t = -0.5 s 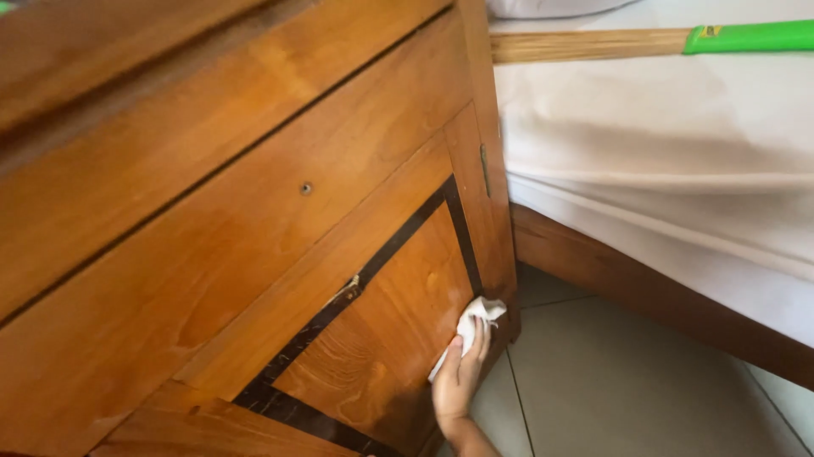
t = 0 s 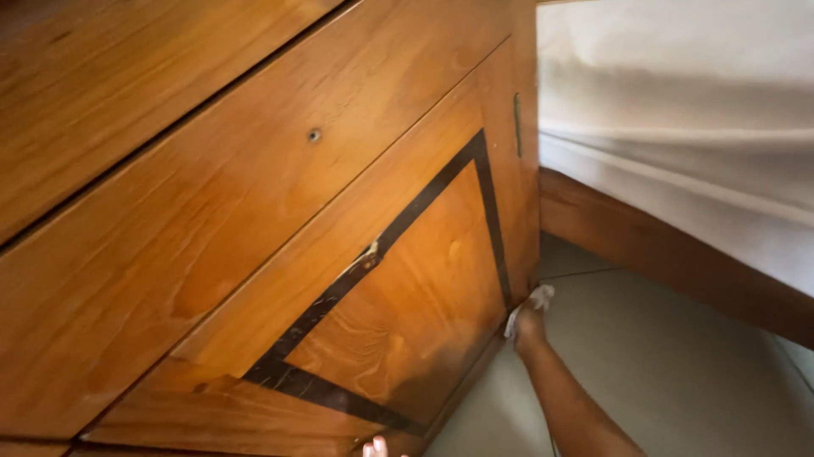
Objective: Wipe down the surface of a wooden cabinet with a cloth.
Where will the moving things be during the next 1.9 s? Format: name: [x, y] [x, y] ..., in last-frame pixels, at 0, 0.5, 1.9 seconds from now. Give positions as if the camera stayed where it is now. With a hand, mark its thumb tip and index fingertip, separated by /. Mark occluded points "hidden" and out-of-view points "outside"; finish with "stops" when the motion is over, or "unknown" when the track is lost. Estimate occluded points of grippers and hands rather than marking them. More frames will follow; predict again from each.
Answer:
white cloth: [533, 306] [454, 369] [133, 326]
right hand: [533, 297]/[534, 297] [460, 371]/[477, 357] [190, 388]/[132, 359]

